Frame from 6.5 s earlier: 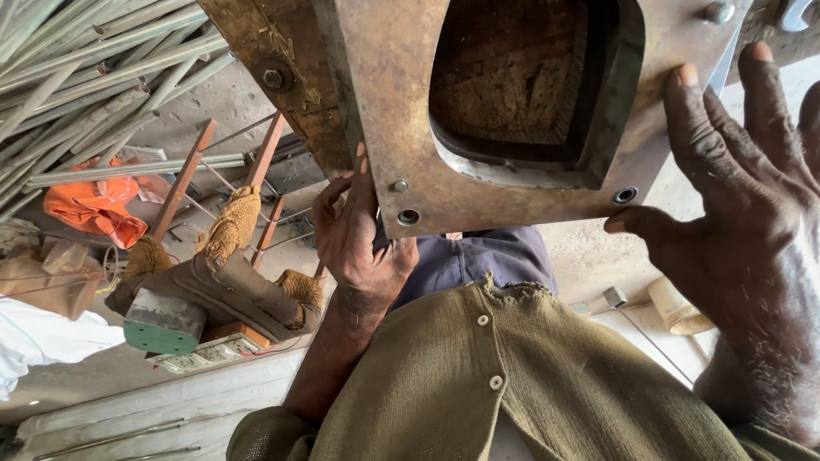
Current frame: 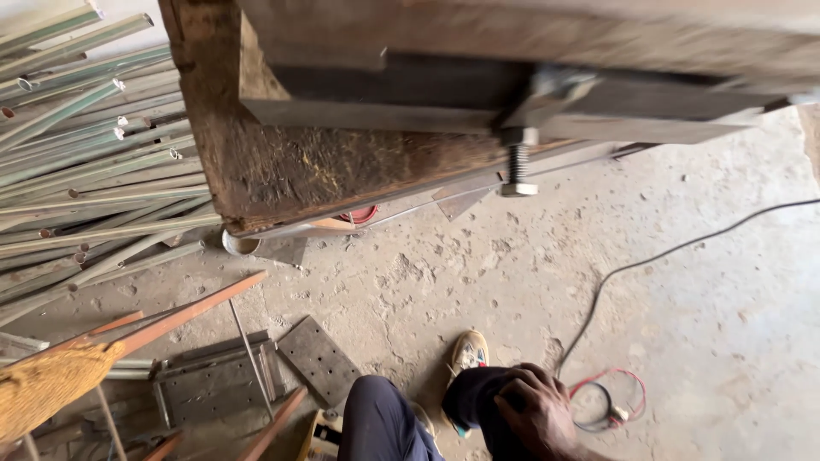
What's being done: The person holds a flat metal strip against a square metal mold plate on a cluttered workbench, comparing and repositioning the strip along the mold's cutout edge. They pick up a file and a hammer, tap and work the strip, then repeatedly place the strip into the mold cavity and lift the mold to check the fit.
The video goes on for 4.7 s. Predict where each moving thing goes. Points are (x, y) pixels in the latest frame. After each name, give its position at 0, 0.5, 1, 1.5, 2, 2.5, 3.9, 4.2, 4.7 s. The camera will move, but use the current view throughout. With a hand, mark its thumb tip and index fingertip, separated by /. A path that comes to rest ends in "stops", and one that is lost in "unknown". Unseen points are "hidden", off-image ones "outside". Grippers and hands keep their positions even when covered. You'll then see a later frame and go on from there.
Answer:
square metal mold with cutout: (512, 58) (512, 58) (512, 58) (512, 58) (512, 58) (512, 58) (316, 257) (238, 284) (191, 248)
right hand: (497, 402)/(503, 389) (495, 398)/(521, 353) outside (629, 375)/(624, 364) (659, 372)/(675, 381) unknown

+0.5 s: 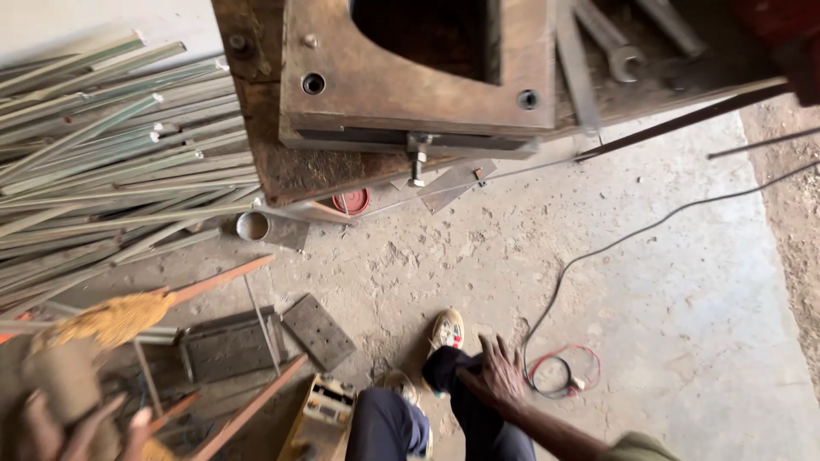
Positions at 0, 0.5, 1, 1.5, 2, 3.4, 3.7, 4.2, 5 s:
square metal mold with cutout: (416, 58) (416, 58) (416, 58) (416, 58) (416, 58) (308, 176) (273, 172) (258, 151) (243, 149)
left hand: (111, 415)/(105, 395) (139, 428)/(106, 417) (296, 436)/(303, 422) (152, 420)/(187, 417) outside outside/(62, 42) outside (27, 19)/(34, 25) (9, 30)/(3, 33)
right hand: (459, 372)/(482, 335) outside (561, 341)/(559, 334) (535, 290)/(552, 302) outside (330, 45)/outside (328, 52)/(343, 0) outside (539, 25)/outside

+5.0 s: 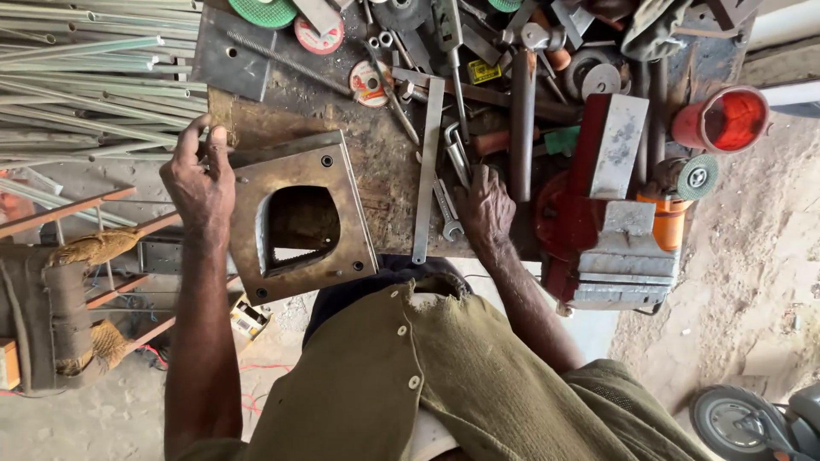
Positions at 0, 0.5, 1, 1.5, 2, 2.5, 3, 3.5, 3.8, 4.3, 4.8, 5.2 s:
square metal mold with cutout: (300, 220) (299, 224) (273, 273) stops
hammer with thick handle: (523, 118) (523, 118) (523, 118) (486, 119) (502, 114) (495, 114) (513, 136) (584, 195) (542, 193) (472, 160) (420, 142) (467, 65)
thin steel chisel: (290, 65) (290, 65) (290, 65) (290, 65) (309, 100) (335, 135) (369, 180) (363, 216) (367, 213) (345, 212) stops
left hand: (221, 129)/(211, 118) (211, 135)/(205, 121) (137, 171)/(134, 149) (162, 173)/(149, 156) (304, 95)/(304, 92) (316, 72)/(310, 54) (374, 175)/(363, 135) (364, 219)/(346, 183) (367, 216)/(354, 215) (360, 209)/(344, 202) stops
right hand: (457, 189)/(479, 174) (458, 209)/(471, 189) (465, 203)/(475, 187) (484, 178)/(488, 168) (487, 156)/(514, 145) (482, 157)/(509, 143) (492, 174)/(529, 149) (554, 258)/(557, 219) (533, 234)/(539, 219) (470, 191)/(447, 119) (436, 165)/(376, 111) (415, 127)/(406, 96)

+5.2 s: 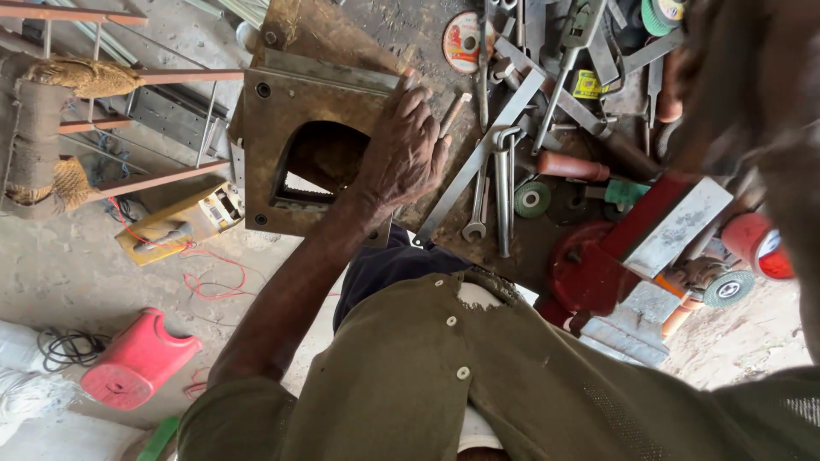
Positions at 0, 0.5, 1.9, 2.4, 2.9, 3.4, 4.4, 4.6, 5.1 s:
hammer with thick handle: (717, 90) (639, 110) (588, 120) (755, 87) (643, 112) (747, 95) (552, 177) (538, 164) (507, 150)
thin steel chisel: (439, 136) (443, 138) (441, 129) (443, 131) (441, 132) (440, 133) (429, 128) (394, 102) (178, 83)
left hand: (450, 140)/(429, 122) (451, 144)/(437, 126) (448, 139)/(433, 116) (451, 141)/(434, 126) (453, 144)/(430, 124) (450, 141)/(428, 126) (443, 132)/(426, 125) (409, 106)/(404, 116) (194, 67)/(187, 71)
right hand: (601, 114)/(601, 65) (606, 150)/(659, 23) (565, 142)/(554, 49) (595, 100)/(610, 49) (598, 120)/(600, 91) (585, 125)/(586, 51) (529, 220)/(537, 200) (524, 202)/(519, 159) (489, 187)/(495, 158)

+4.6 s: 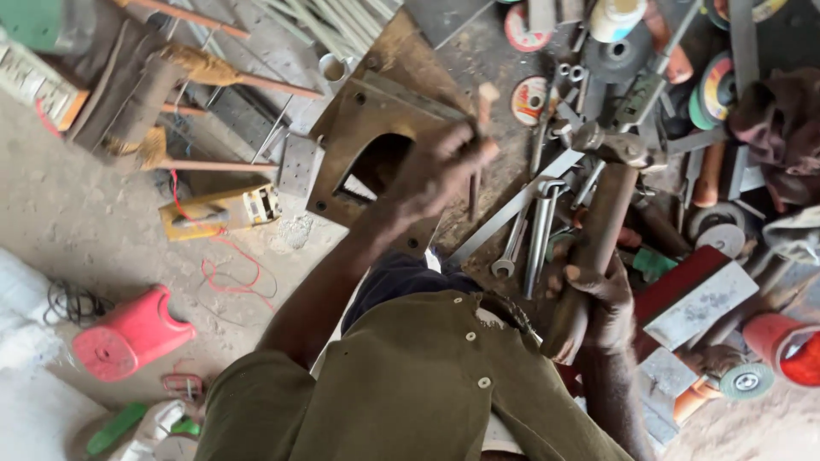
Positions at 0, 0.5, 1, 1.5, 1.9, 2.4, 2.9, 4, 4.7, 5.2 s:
square metal mold with cutout: (382, 164) (382, 164) (382, 164) (382, 164) (382, 164) (382, 164) (382, 164) (382, 164) (540, 223) (546, 229)
hammer with thick handle: (600, 237) (583, 220) (590, 192) (582, 156) (603, 22) (632, 26) (599, 65) (697, 294) (682, 326) (682, 326)
thin steel chisel: (479, 147) (299, 85) (405, 123) (429, 138) (435, 144) (434, 149) (435, 134) (654, 207) (669, 227) (669, 227)
left hand: (489, 153)/(479, 160) (304, 70)/(294, 71) (414, 128)/(395, 108) (431, 151)/(425, 106) (432, 160)/(419, 128) (429, 161)/(424, 129) (438, 139)/(436, 119) (661, 236)/(701, 201) (660, 197)/(693, 180) (539, 143)/(538, 141)
right hand: (579, 269)/(578, 227) (546, 247)/(555, 219) (549, 206)/(555, 188) (526, 140)/(547, 56) (513, 25)/outside (525, 7)/outside (533, 71)/outside (686, 314)/(733, 305) (523, 286)/(556, 277) (557, 288)/(559, 275)

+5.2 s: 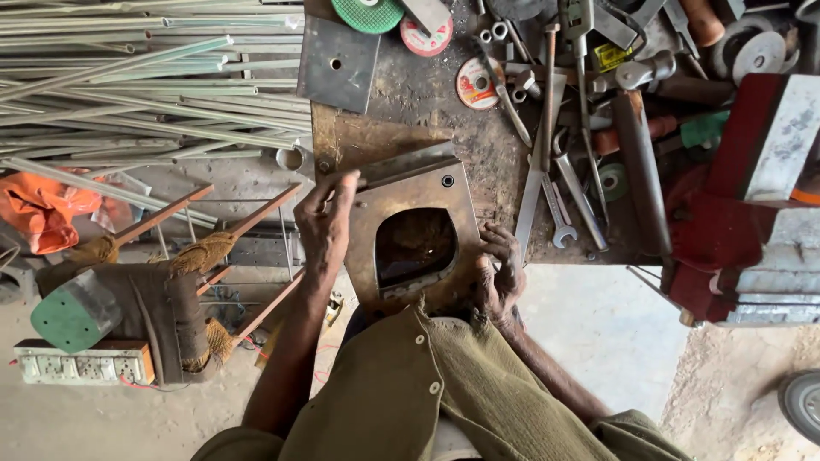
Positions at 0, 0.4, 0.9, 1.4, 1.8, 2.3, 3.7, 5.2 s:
square metal mold with cutout: (413, 239) (416, 231) (410, 230) (394, 223) (391, 216) (386, 214) (413, 211) (413, 211)
flat steel ruler strip: (538, 166) (538, 166) (538, 166) (538, 166) (538, 166) (538, 166) (509, 117) (450, 193)
left hand: (352, 186)/(357, 178) (320, 204)/(333, 199) (331, 281)/(336, 270) (376, 208)/(341, 182) (393, 213)/(347, 175) (386, 211)/(336, 171) (489, 255)/(499, 205) (450, 173)/(478, 132)
right hand: (480, 262)/(482, 243) (509, 225)/(499, 201) (471, 153)/(465, 123) (527, 241)/(542, 234) (570, 241)/(576, 235) (533, 218)/(543, 221) (505, 244)/(521, 217) (626, 211)/(618, 194)

